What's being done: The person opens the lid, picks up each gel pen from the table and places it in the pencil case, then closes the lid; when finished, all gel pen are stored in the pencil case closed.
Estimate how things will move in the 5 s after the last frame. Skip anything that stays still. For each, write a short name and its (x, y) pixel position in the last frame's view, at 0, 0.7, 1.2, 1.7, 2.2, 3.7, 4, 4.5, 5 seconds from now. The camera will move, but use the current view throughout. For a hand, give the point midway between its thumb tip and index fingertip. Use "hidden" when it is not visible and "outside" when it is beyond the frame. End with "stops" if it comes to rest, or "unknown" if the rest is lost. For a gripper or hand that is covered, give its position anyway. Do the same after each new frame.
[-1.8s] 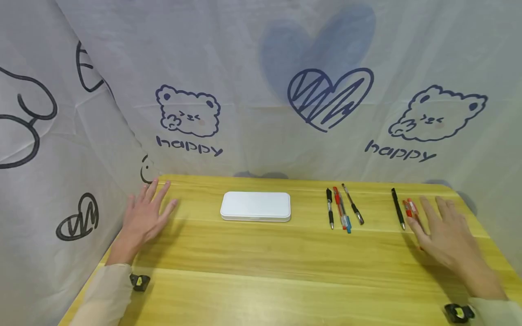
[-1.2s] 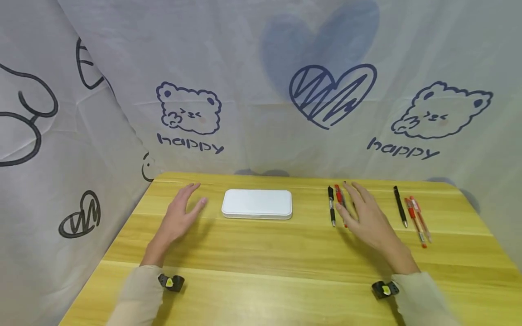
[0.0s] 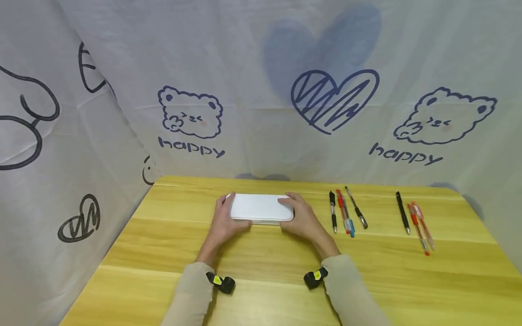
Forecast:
clear pinkish-red gel pen: (424, 225) (424, 225) (424, 225) (424, 225) (424, 225) (424, 225) (424, 225) (425, 222) (416, 214)
right hand: (278, 209) (277, 208) (286, 205) (285, 201) (286, 203) (394, 197) (411, 207) (417, 223) (405, 212)

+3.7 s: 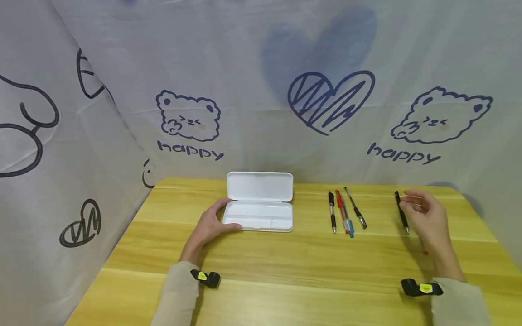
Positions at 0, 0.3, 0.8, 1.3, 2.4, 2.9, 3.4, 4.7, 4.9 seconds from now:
clear pinkish-red gel pen: (421, 223) (421, 223) (422, 222) (413, 214) (314, 202) (274, 196) (253, 208) (254, 214) (254, 214)
right hand: (392, 196) (410, 206) (415, 221) (404, 211) (314, 201) (279, 197) (259, 207) (273, 199) (286, 195)

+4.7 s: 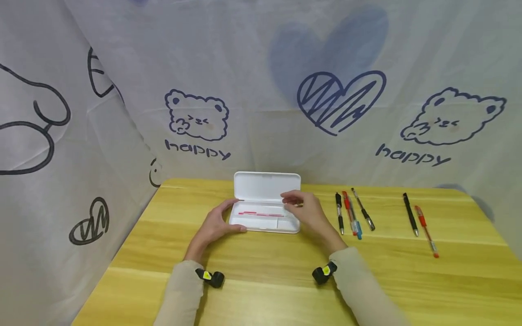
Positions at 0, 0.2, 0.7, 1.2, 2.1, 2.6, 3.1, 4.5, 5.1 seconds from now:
gel pen with red grip: (427, 231) (427, 231) (427, 231) (426, 229) (426, 226) (426, 216) (403, 208) (294, 199) (269, 204)
right hand: (280, 199) (294, 195) (346, 194) (391, 201) (418, 225) (417, 216) (395, 205) (298, 198) (275, 201)

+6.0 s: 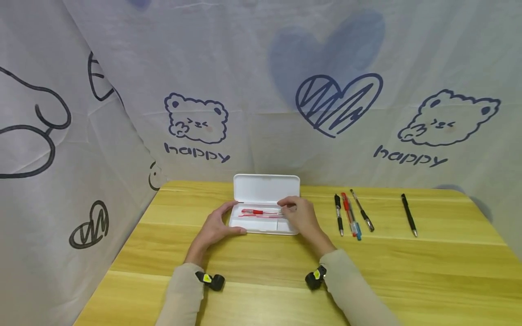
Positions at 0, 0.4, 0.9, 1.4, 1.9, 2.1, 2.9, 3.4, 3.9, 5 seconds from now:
solid black gel pen: (409, 215) (409, 215) (409, 215) (409, 215) (409, 215) (410, 213) (409, 211) (388, 202) (357, 198) (285, 194)
right hand: (278, 204) (294, 199) (324, 198) (359, 195) (392, 202) (398, 209) (405, 216) (389, 209) (361, 205) (296, 197)

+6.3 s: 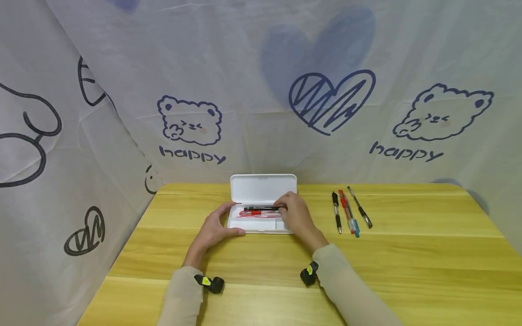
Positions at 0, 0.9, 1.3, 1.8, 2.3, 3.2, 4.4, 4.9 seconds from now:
clear gel pen with black grip: (360, 206) (360, 206) (360, 206) (360, 206) (356, 205) (345, 193) (270, 199) (260, 212)
right hand: (275, 205) (304, 197) (332, 193) (353, 198) (356, 211) (350, 202) (283, 203) (272, 209)

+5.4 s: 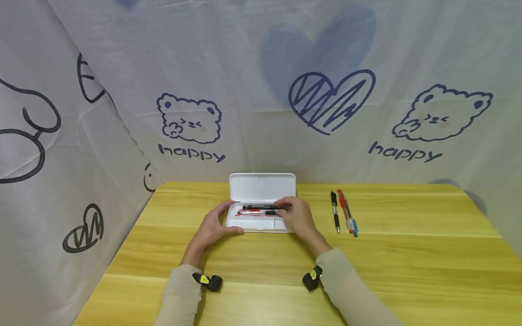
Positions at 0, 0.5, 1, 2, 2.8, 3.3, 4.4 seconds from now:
gel pen with blue cap: (351, 216) (351, 216) (351, 216) (351, 216) (355, 209) (334, 202) (277, 200)
right hand: (274, 206) (287, 202) (313, 201) (345, 212) (353, 211) (337, 207) (282, 200)

